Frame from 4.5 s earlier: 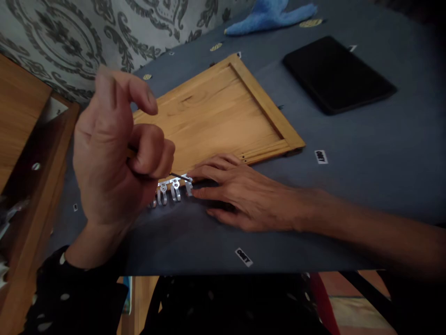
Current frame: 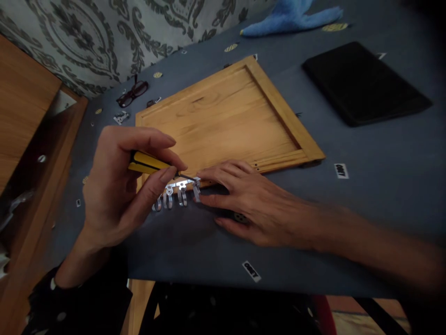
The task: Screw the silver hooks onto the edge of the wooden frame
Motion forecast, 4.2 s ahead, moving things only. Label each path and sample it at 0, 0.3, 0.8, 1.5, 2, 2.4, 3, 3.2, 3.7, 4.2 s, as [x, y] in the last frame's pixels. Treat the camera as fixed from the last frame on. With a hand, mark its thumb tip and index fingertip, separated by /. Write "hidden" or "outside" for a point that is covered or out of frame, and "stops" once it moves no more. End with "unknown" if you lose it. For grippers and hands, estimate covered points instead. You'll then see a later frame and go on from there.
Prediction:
yellow and black screwdriver: [166, 168] [164, 164] [170, 163] [169, 163] [171, 161] [173, 157] [137, 140] [154, 157] [161, 159] [167, 164]
left hand: [178, 173]/[163, 141] [169, 142]/[167, 134] unknown

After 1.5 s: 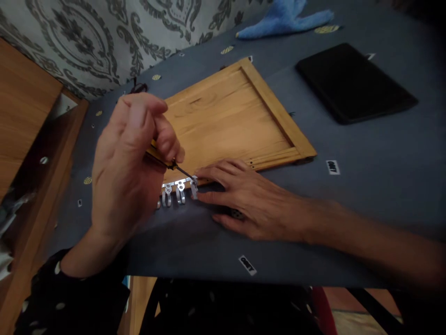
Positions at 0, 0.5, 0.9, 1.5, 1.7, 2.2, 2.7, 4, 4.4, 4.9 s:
yellow and black screwdriver: [166, 160] [168, 158] [168, 153] [136, 139] [152, 155] [158, 157] [164, 161] [139, 139] [142, 153] [157, 161]
left hand: [144, 90]/[169, 112] [145, 73]/[174, 123] unknown

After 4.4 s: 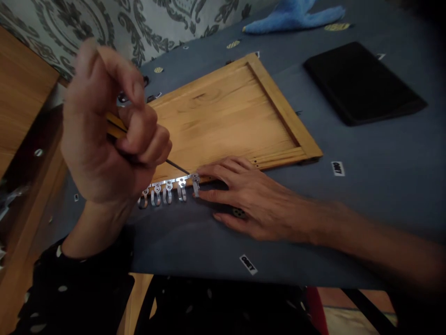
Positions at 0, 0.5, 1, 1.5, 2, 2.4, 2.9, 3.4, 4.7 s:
yellow and black screwdriver: [146, 147] [162, 155] [171, 158] [178, 158] [120, 132] [86, 150] [109, 147] hidden [142, 150]
silver metal hook: hidden hidden hidden hidden hidden [119, 161] [119, 161] [119, 161] [109, 159]
left hand: [82, 56]/[132, 103] [131, 77]/[160, 117] [167, 95]/[188, 133] [197, 111]/[211, 129] [79, 63]/[103, 79] [48, 118]/[45, 129] [89, 129]/[100, 136] [149, 151]/[158, 150] [112, 155]/[119, 152]
right hand: [215, 214]/[197, 200] [215, 213]/[196, 200] [215, 214]/[197, 200] [215, 214]/[196, 200] [215, 213]/[197, 201] [214, 207]/[199, 199] [216, 198]/[196, 195] [216, 202]/[195, 194] [177, 170]/[163, 169]

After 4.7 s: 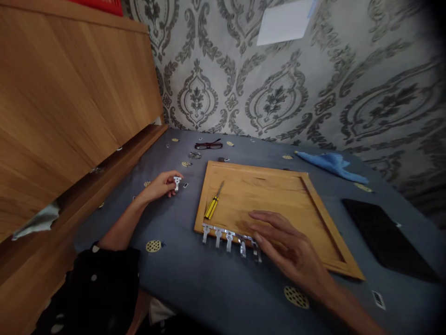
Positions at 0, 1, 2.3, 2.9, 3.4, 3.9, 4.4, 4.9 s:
silver metal hook: [177, 182] [229, 188] [225, 184] [224, 185] [224, 186] [232, 188] [241, 199] [239, 209]
left hand: [182, 182]/[183, 180] [198, 156]/[196, 152] [194, 154]/[197, 153] [191, 155]/[191, 156] unknown
right hand: [257, 233]/[245, 226] [231, 194]/[233, 203] [229, 189]/[228, 196] [228, 190]/[229, 197] [227, 191]/[228, 198] [236, 196]/[236, 201] [244, 215]/[245, 216] [249, 216]/[247, 209]

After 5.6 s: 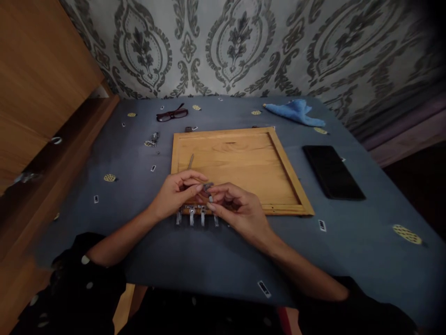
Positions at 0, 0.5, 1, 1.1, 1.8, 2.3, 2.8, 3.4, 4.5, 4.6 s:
silver metal hook: [208, 191] [208, 190] [247, 180] [262, 193] [247, 221] [245, 216] stops
left hand: [206, 186]/[207, 181] [206, 183]/[206, 181] [216, 181]/[215, 176] [220, 187]/[219, 182] [231, 200]/[233, 198] [230, 203]/[235, 202] [237, 223]/[242, 202] [239, 229]/[246, 194] [242, 225]/[244, 196] [242, 226]/[244, 196]
right hand: [207, 204]/[207, 194] [213, 200]/[214, 205] [250, 198]/[249, 203] [262, 206]/[262, 213] [249, 234]/[250, 243] [245, 227]/[249, 235] [245, 225]/[248, 231] [245, 222]/[248, 234] [253, 228]/[244, 218] [252, 228]/[241, 216]

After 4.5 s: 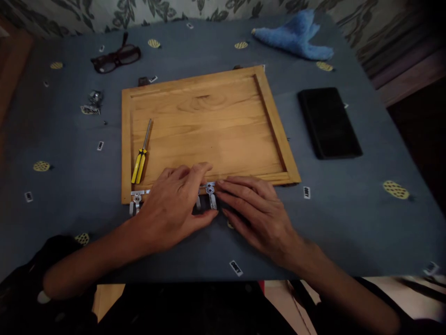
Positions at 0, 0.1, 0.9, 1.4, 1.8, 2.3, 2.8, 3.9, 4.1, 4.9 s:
left hand: [212, 205]/[213, 170] [213, 206]/[213, 170] [211, 207]/[211, 168] [172, 174]/[169, 144] [106, 127]/[103, 119] [108, 128]/[105, 123] [54, 116]/[57, 114] [102, 122]/[96, 112] [96, 121]/[88, 111] [101, 129]/[96, 118]
right hand: [224, 207]/[214, 197] [224, 207]/[210, 195] [223, 207]/[208, 199] [212, 211]/[208, 202] [211, 208]/[208, 202] stops

